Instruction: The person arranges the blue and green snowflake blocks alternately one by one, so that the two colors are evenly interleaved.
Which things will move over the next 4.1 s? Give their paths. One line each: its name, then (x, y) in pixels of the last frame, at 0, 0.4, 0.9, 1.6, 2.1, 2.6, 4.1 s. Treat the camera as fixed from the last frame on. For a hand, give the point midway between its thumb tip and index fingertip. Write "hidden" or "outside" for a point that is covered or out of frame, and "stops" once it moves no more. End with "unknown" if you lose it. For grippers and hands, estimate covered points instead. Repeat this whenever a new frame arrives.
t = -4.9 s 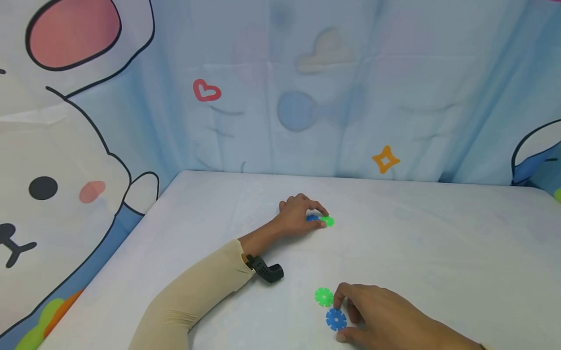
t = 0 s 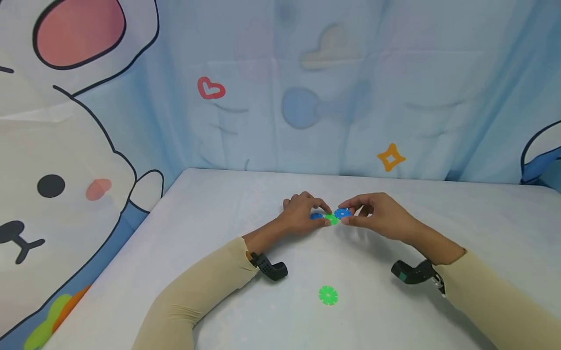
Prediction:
left hand: (344, 215) (344, 215) (344, 215) (343, 215) (344, 216) (344, 216) (356, 217)
right hand: (354, 215) (360, 210) (358, 217) (359, 218) (358, 218) (358, 219) (337, 280)

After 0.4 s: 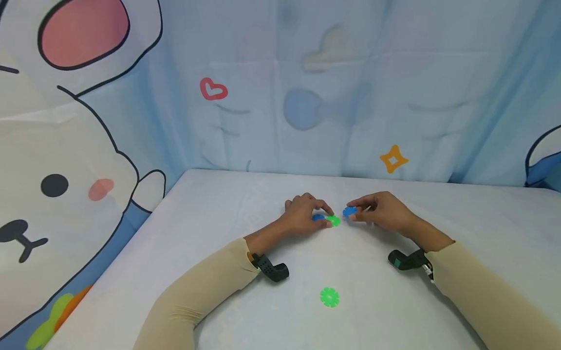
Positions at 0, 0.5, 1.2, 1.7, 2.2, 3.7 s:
left hand: (346, 217) (345, 217) (345, 217) (346, 217) (346, 217) (358, 218)
right hand: (362, 211) (360, 218) (360, 220) (360, 220) (360, 220) (339, 281)

